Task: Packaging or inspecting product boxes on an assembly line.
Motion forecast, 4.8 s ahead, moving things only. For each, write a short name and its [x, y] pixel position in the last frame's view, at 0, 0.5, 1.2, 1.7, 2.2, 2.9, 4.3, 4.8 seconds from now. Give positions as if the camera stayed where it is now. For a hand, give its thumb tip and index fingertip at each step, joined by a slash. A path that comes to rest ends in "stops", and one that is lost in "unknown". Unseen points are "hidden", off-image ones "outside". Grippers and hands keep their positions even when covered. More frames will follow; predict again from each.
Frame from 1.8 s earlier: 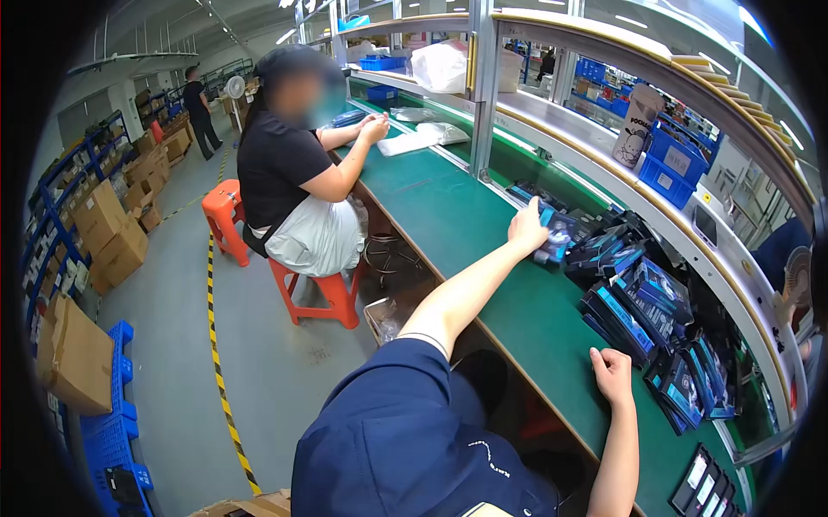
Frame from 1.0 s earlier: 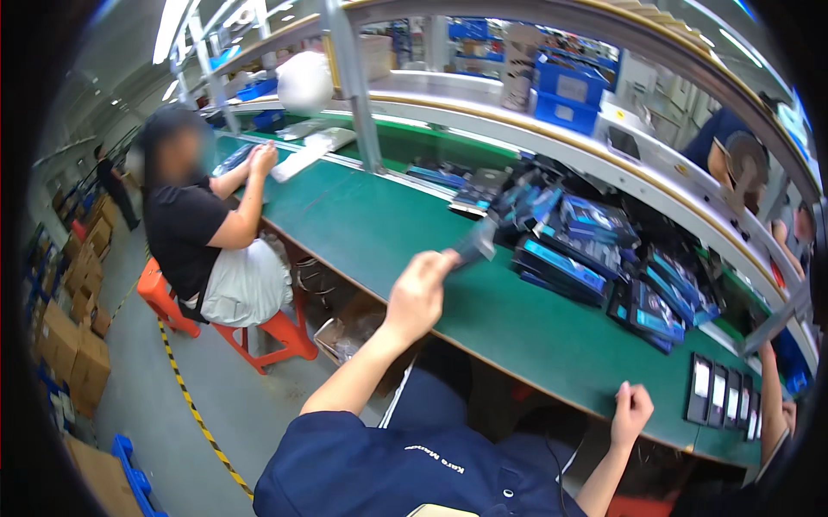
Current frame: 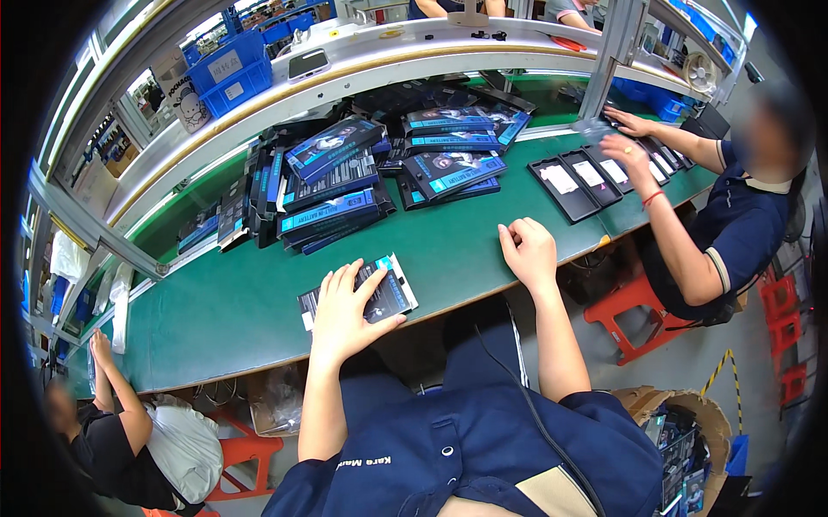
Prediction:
black and blue battery box: [358, 295] [359, 297] [356, 298] [387, 298] [353, 333] [356, 296] [220, 336] [220, 336]
black tray with bagged battery: [564, 189] [564, 189] [554, 221] [491, 256] [468, 263] hidden hidden hidden
black and blue battery box: [330, 211] [330, 211] [330, 211] [330, 211] [330, 211] [330, 211] [279, 246] [381, 286]
black tray with bagged battery: [591, 178] [591, 178] [591, 178] [591, 178] [591, 178] [591, 178] [591, 178] [579, 196]
left hand: [397, 319]/[381, 270] [399, 318]/[382, 269] [396, 320]/[390, 272] [431, 319]/[406, 241] [417, 343]/[366, 237] [419, 274]/[358, 261] [328, 258]/[252, 234] [428, 310]/[410, 251]
right hand: [505, 227]/[514, 238] [508, 227]/[515, 235] [572, 226]/[589, 222] [525, 235]/[529, 221] [506, 232]/[521, 189] [409, 246]/[399, 199] [334, 273]/[328, 251] [588, 200]/[602, 209]

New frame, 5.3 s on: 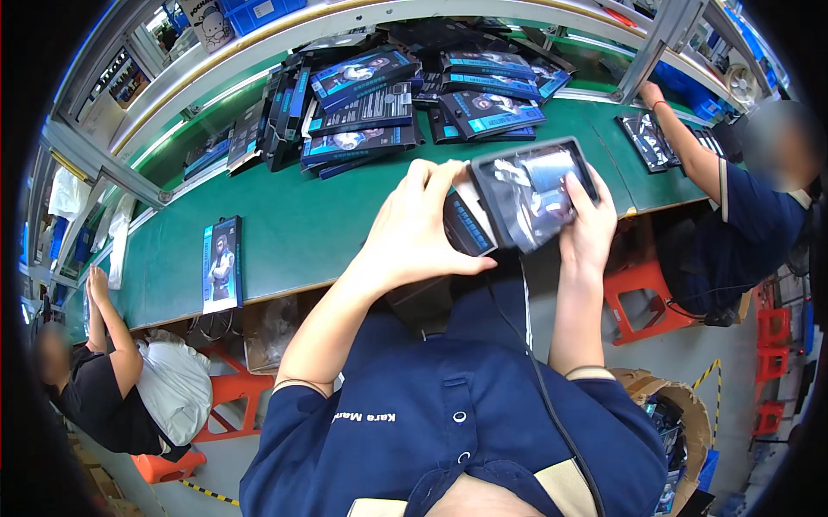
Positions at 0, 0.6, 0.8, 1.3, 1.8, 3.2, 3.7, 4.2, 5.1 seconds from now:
black and blue battery box: [459, 220] [400, 237] [418, 186] [385, 185] [365, 213] [200, 252] stops
black tray with bagged battery: [534, 194] [490, 177] hidden hidden hidden hidden hidden hidden hidden
black and blue battery box: [360, 142] [360, 142] [360, 142] [360, 142] [360, 142] [409, 227] [443, 218] [380, 229] [366, 190]
black tray with bagged battery: [644, 142] [644, 142] [644, 142] [644, 142] [644, 142] [628, 189] [515, 229] [481, 217] hidden
left hand: [479, 260]/[462, 168] [447, 266]/[413, 136] [483, 223]/[373, 115] [387, 144]/[359, 138] [416, 276]/[391, 174] [442, 260]/[440, 200] [465, 265]/[450, 160] [448, 275]/[401, 180] [450, 203]/[360, 164]
right hand: [569, 177]/[579, 162] [542, 151]/[567, 108] [434, 192]/[429, 163] [431, 158]/[439, 147] [413, 154]/[415, 137] [642, 207]/[650, 217] [533, 219]/[539, 191] [518, 211]/[512, 181] [419, 189]/[417, 187]

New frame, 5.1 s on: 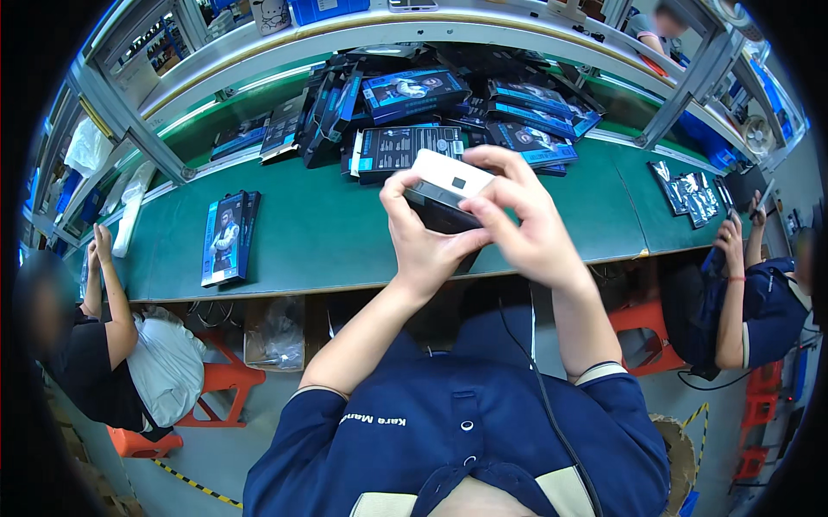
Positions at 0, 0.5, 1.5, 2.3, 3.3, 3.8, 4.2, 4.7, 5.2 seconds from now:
black and blue battery box: [449, 204] [455, 210] [209, 248] stops
black and blue battery box: [409, 147] [409, 147] [403, 217] [403, 164] [438, 233] [471, 233] [485, 210] [489, 215] [519, 271]
left hand: [493, 227]/[414, 177] [440, 171]/[422, 168] [331, 268]/[322, 211] [412, 193]/[461, 152] [446, 187]/[415, 180] [459, 187]/[460, 183] [473, 200]/[467, 192] [491, 220]/[481, 209] [503, 251]/[517, 227]
right hand: [473, 210]/[470, 208] [485, 172]/[507, 167] [457, 204]/[438, 186] [512, 218]/[515, 200] [543, 13]/[543, 13] [482, 196]/[489, 166] [493, 201]/[507, 184] [492, 215]/[519, 186] [523, 255]/[533, 242]

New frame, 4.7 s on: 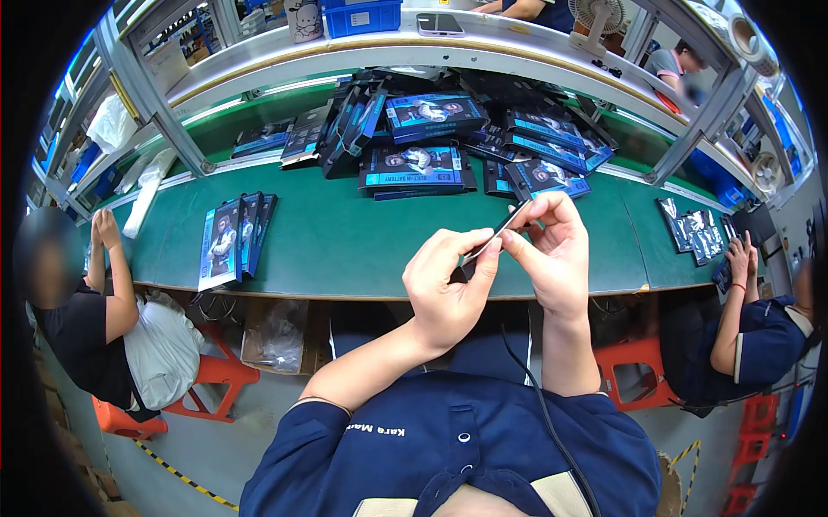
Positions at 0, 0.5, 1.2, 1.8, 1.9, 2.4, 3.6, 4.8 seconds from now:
black and blue battery box: [494, 239] [518, 294] [510, 321] [445, 245] [448, 247] [453, 257] [504, 241] [307, 182]
black tray with bagged battery: [674, 225] [674, 225] [674, 225] [674, 225] [674, 225] [645, 283] [515, 240] hidden
left hand: [496, 244]/[488, 234] [505, 275]/[520, 253] [488, 276]/[493, 272] [474, 280]/[479, 221] [474, 285]/[482, 225] [480, 295]/[486, 214] [531, 291]/[458, 172] [332, 232]/[279, 165]
right hand: [497, 239]/[525, 214] [524, 280]/[534, 268] [527, 312]/[533, 284] [619, 223]/[629, 219] [655, 230]/[672, 228] [653, 293]/[659, 296] [534, 242]/[544, 212] [413, 197]/[412, 153]

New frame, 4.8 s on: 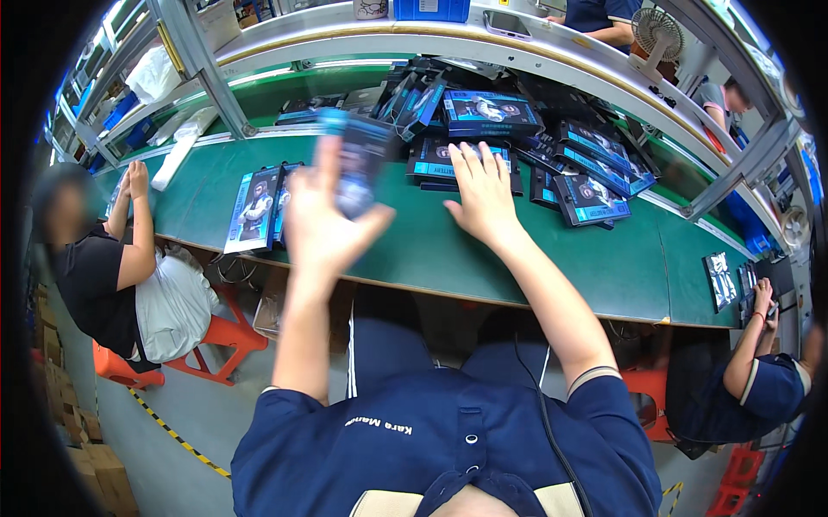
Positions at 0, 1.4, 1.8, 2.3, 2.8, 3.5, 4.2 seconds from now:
black and blue battery box: [349, 162] [269, 190] [269, 190] [269, 190] [269, 190] [269, 190] hidden
black and blue battery box: [459, 160] [471, 263] [512, 259] [487, 271] [513, 243] [502, 256] [250, 196]
black tray with bagged battery: [719, 280] [674, 309] [586, 261] [589, 272] hidden hidden hidden
black and blue battery box: hidden [464, 170] [464, 170] [464, 170] [464, 170] [464, 170] [441, 229]
left hand: [368, 216]/[321, 140] [476, 303]/[498, 245] [525, 297]/[536, 212] [501, 313]/[528, 197] [544, 270]/[491, 212] [499, 287]/[489, 204] [431, 292]/[441, 226]
right hand: [453, 191]/[457, 147] [682, 316]/[682, 327] [610, 260]/[606, 257] [624, 276]/[644, 238] [534, 256]/[527, 238] [520, 235]/[540, 218] [515, 276]/[524, 251]

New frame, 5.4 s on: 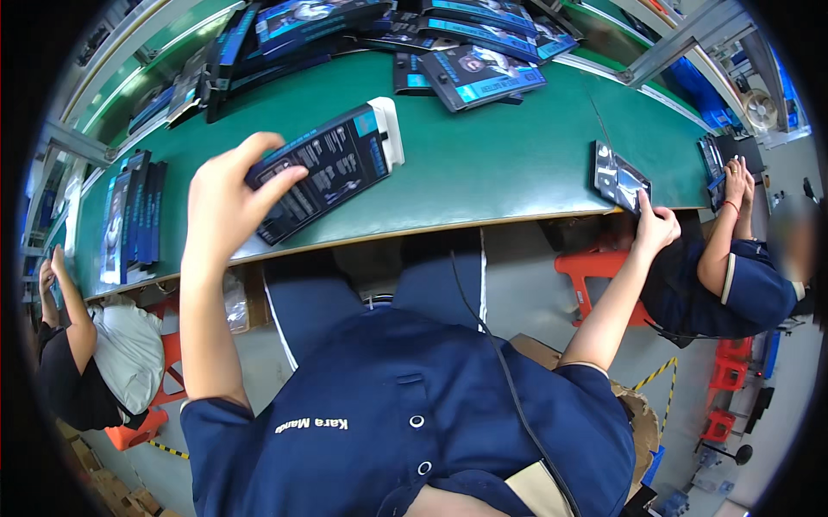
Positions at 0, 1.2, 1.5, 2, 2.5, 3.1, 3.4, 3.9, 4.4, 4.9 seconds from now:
black and blue battery box: [323, 168] [276, 217] [298, 160] [296, 176] [313, 172] [106, 232] [105, 243] [105, 243] hidden hidden
black tray with bagged battery: [621, 180] [167, 300] hidden hidden hidden hidden hidden hidden hidden hidden
black and blue battery boxes: hidden hidden hidden hidden hidden [652, 126] [652, 126] [592, 153] [174, 244] [102, 217]
left hand: [296, 186]/[284, 154] [375, 247]/[308, 78] [393, 189]/[248, 119] [275, 130]/[243, 120] [342, 242]/[324, 133] [132, 210]/[117, 190] [306, 216]/[300, 185] [320, 220]/[313, 196] [293, 229]/[230, 205] [135, 224]/[121, 195]
right hand: [642, 193]/[657, 210] [465, 123]/[489, 33] [333, 174]/[326, 144] [335, 133]/[346, 102] [347, 144]/[369, 98] [320, 191]/[323, 173] [360, 169]/[358, 159] [593, 148]/[605, 128] [299, 196]/[289, 171] [296, 223]/[284, 216]

